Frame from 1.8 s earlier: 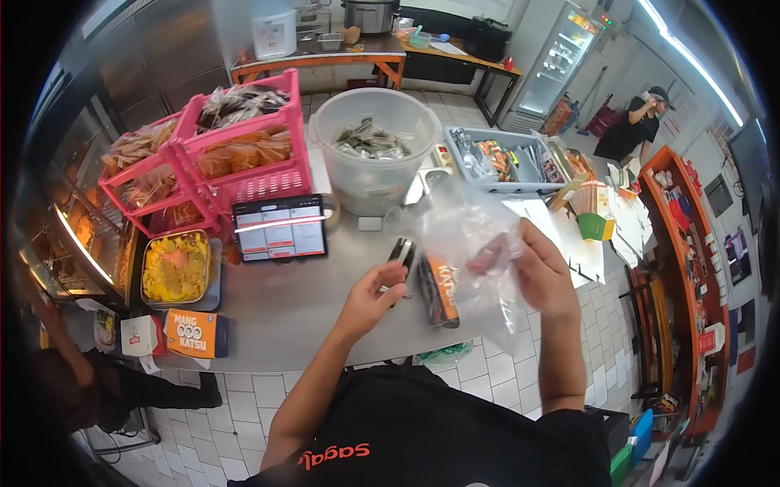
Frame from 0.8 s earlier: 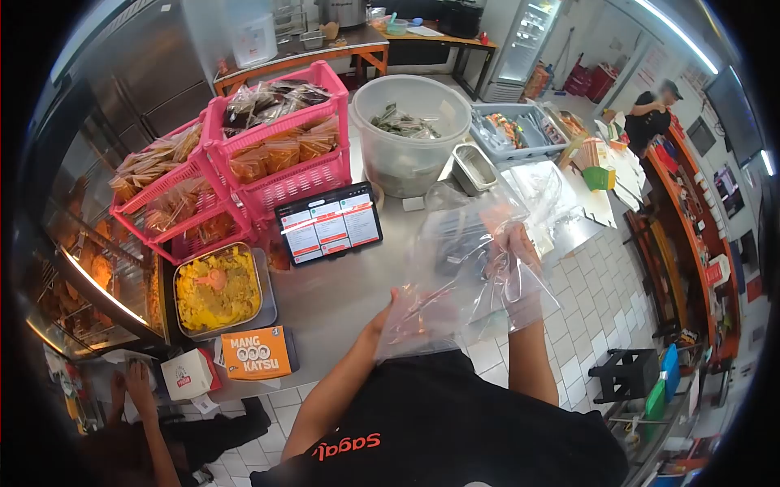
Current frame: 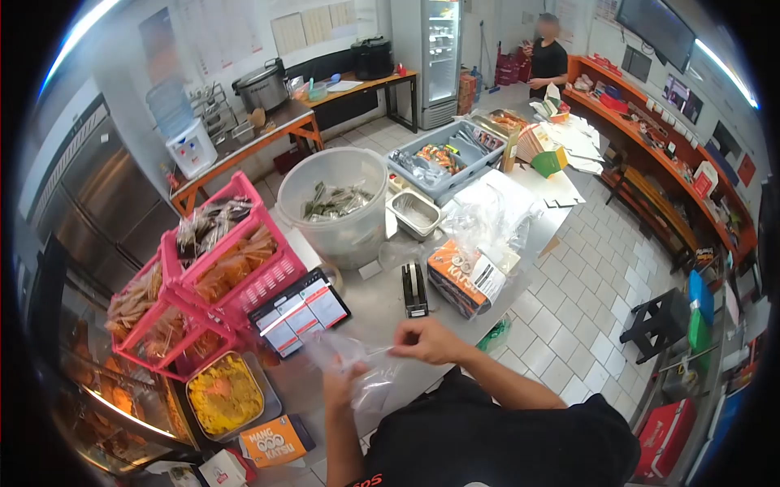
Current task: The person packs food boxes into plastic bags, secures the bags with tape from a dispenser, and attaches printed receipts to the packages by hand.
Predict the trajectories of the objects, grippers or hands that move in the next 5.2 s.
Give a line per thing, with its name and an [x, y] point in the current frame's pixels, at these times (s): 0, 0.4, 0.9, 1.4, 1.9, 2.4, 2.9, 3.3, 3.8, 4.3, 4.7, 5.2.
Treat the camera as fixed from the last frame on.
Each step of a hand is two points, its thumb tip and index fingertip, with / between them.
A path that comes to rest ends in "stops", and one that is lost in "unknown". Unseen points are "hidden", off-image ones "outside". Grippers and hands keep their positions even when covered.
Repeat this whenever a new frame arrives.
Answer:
clear plastic bag: [356, 369] [361, 329] [377, 320] [404, 299] [415, 293] [398, 296] [406, 363] [379, 342] [346, 327] stops
orange and navy Mang Katsu box: [275, 442] [275, 442] [275, 442] [275, 442] [275, 442] [275, 442] [275, 442] [275, 442] [275, 439] [319, 403] [337, 380] [349, 367]
printed paper receipt: hidden hidden hidden hidden hidden hidden hidden [291, 457] [292, 463] [309, 433] [334, 410] [334, 410]
left hand: [362, 360]/[356, 362] [369, 354]/[360, 360] [349, 326]/[338, 337] [388, 316]/[376, 304] [435, 305]/[405, 273] [361, 311]/[355, 313] [336, 387]/[318, 382] [358, 383]/[347, 376] [285, 459]/[268, 433] [342, 417]/[325, 396] [361, 395]/[343, 373] [373, 381]/[356, 361]
right hand: [394, 356]/[403, 349] [410, 325]/[410, 315] [444, 291]/[445, 272] [450, 257]/[452, 242] [446, 253]/[454, 246] [446, 252]/[449, 246] [456, 310]/[437, 307] [406, 313]/[381, 283] [386, 324]/[381, 317] [437, 322]/[447, 321] [424, 313]/[429, 315] [418, 302]/[416, 309]

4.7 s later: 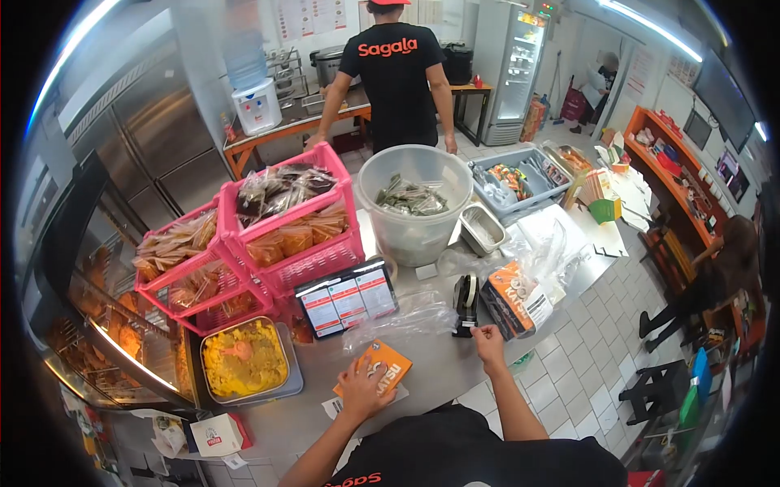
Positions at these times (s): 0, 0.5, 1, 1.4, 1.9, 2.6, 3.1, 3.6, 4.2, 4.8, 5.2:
clear plastic bag: [400, 325] [400, 325] [400, 325] [400, 325] [400, 325] [400, 325] [400, 325] [400, 325] [400, 325] [458, 289] [514, 273]
orange and navy Mang Katsu box: [375, 373] [390, 363] [390, 363] [386, 369] [381, 374] stops
left hand: [395, 391]/[384, 366] [410, 381]/[399, 357] [412, 382]/[404, 362] [399, 393]/[401, 375] [392, 399]/[390, 370] [393, 399]/[391, 393] [400, 397]/[392, 390] [414, 390]/[409, 376] [465, 323]/[453, 320] [450, 283]/[447, 286] [499, 291]/[497, 290]
right hand: [473, 326]/[476, 329] [473, 314]/[469, 320] [466, 340]/[465, 344] [435, 370]/[434, 369] [407, 395]/[415, 368] [404, 394]/[415, 387] [404, 395]/[414, 390] [466, 365]/[469, 360] [583, 251]/[582, 251] [565, 271]/[565, 248] [539, 264]/[546, 241]

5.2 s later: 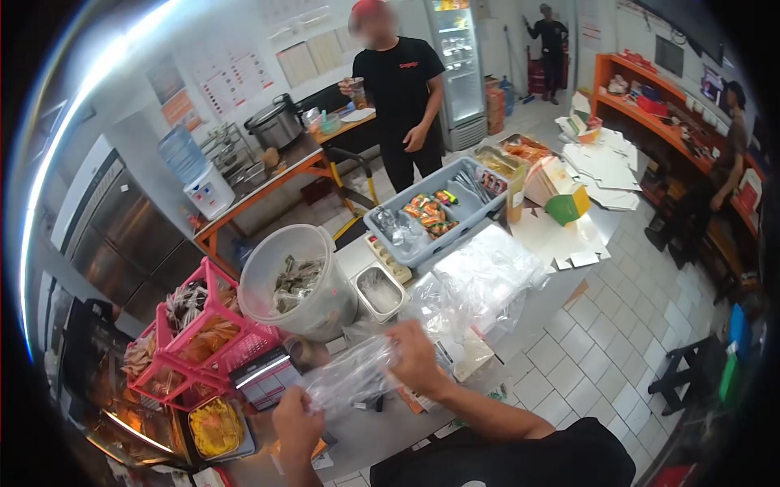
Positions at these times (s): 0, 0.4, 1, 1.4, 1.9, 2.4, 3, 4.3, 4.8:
clear plastic bag: [350, 374] [307, 415] [267, 448] [263, 422] [230, 436] [228, 471] [290, 442] [235, 434] [244, 437]
orange and navy Mang Katsu box: [314, 448] [314, 448] [314, 448] [314, 448] [314, 448] [310, 440] [272, 400] [290, 436] [297, 433]
left hand: [316, 400]/[301, 404] [257, 416]/[253, 419] [223, 435]/[228, 427] [243, 449]/[240, 437] [217, 453]/[205, 436] [214, 479]/[203, 463] [271, 458]/[261, 428] [208, 432]/[200, 413] [208, 432]/[207, 416]
right hand: [383, 360]/[385, 334] [366, 411]/[361, 398] [286, 450]/[280, 439] [277, 429]/[277, 408] [249, 437]/[243, 416] [298, 457]/[265, 430] [236, 449]/[222, 394] [228, 457]/[231, 429] outside

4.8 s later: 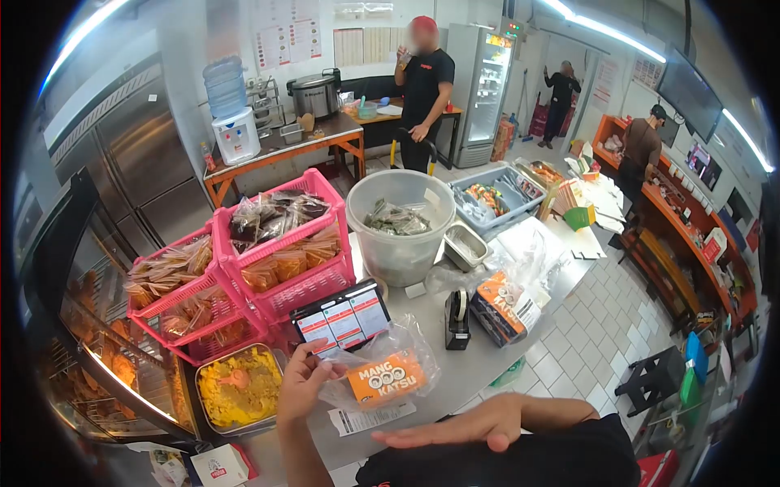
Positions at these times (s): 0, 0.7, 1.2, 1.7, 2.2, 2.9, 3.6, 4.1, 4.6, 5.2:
clear plastic bag: [380, 365] [416, 369] [429, 337] [426, 333] [411, 340] [360, 371] [338, 377] [355, 378] [386, 370] [371, 392]
small clear plastic packet: hidden hidden hidden [500, 173] [537, 185] [355, 402] [347, 395] hidden hidden hidden
left hand: [330, 366]/[325, 343] [427, 369]/[405, 337] [415, 334]/[388, 317] [406, 332]/[374, 323] [357, 327]/[321, 319] [300, 368]/[276, 339] [293, 372]/[277, 339] outside [354, 378]/[315, 359] [347, 433]/[317, 384]
right hand: [522, 461]/[398, 474] [492, 314]/[488, 306] [495, 208]/[501, 207] [509, 171]/[504, 173] [553, 176]/[546, 173] [338, 396]/[330, 388] [332, 399]/[324, 390] [379, 372]/[369, 363] [444, 362]/[428, 323] [403, 378]/[384, 333]

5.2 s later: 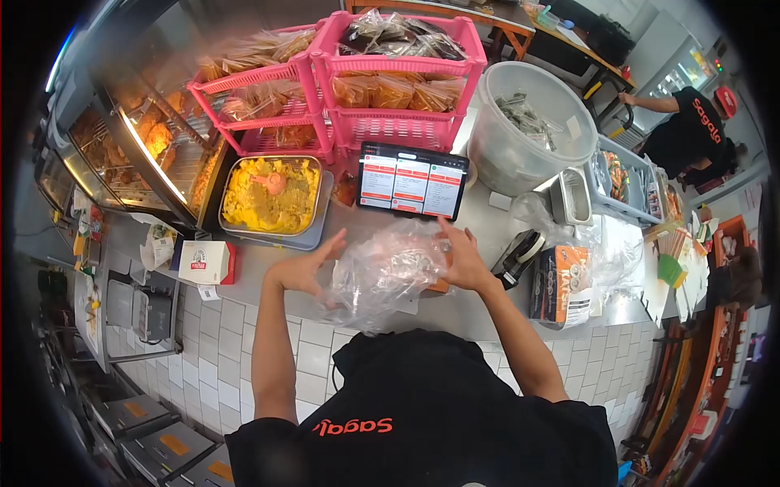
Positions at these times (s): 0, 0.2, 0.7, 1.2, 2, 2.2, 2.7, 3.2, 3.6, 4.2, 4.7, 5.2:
clear plastic bag: [388, 270] [389, 270] [413, 245] [401, 239] [393, 242] [403, 231] [401, 254] [418, 225] [459, 237] [478, 351] [424, 259] [416, 262]
orange and navy Mang Katsu box: [406, 264] [412, 262] [412, 259] [406, 257] [405, 256] [409, 253] [426, 258] [431, 259] [481, 256] [482, 326] [419, 270] [426, 270]
left hand: [333, 296]/[340, 228] [324, 249]/[328, 218] [400, 250]/[402, 228] [405, 261]/[407, 235] [417, 284]/[419, 236] [423, 270]/[423, 233] [419, 252]/[427, 231] [427, 222]/[426, 216] [463, 244]/[468, 239] [463, 330]/[479, 308] [407, 268]/[411, 258] [422, 273]/[419, 264]
right hand: [428, 277]/[444, 220] [441, 276]/[446, 244] [418, 287]/[427, 228] [405, 262]/[408, 231] [403, 254]/[411, 226] [400, 254]/[405, 228] [401, 271]/[410, 247] [440, 317]/[427, 293] [466, 319]/[480, 308] [437, 323]/[421, 287] [584, 192]/[585, 194] [570, 203]/[576, 209]

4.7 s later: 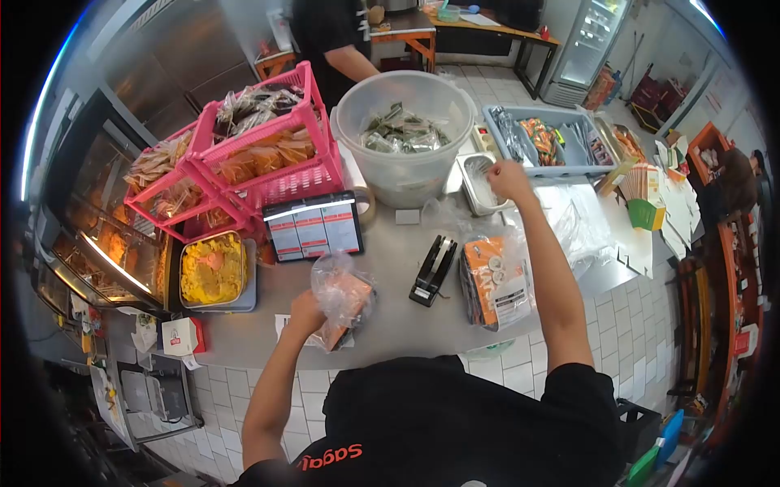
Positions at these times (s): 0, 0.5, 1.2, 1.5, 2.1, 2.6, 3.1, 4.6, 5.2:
clear plastic bag: [339, 296] [325, 301] [333, 297] [342, 295] [342, 293] [318, 297] stops
thin translucent zip tie: hidden hidden [440, 233] [330, 319] hidden hidden [338, 303] [335, 305] [339, 297]
right hand: [485, 176]/[490, 176] [484, 191]/[494, 194] [442, 242]/[445, 239] [331, 328]/[336, 323] [341, 320]/[349, 314] [340, 313]/[344, 310] [343, 303]/[351, 304] [340, 310]/[343, 306] [339, 303]/[344, 300]

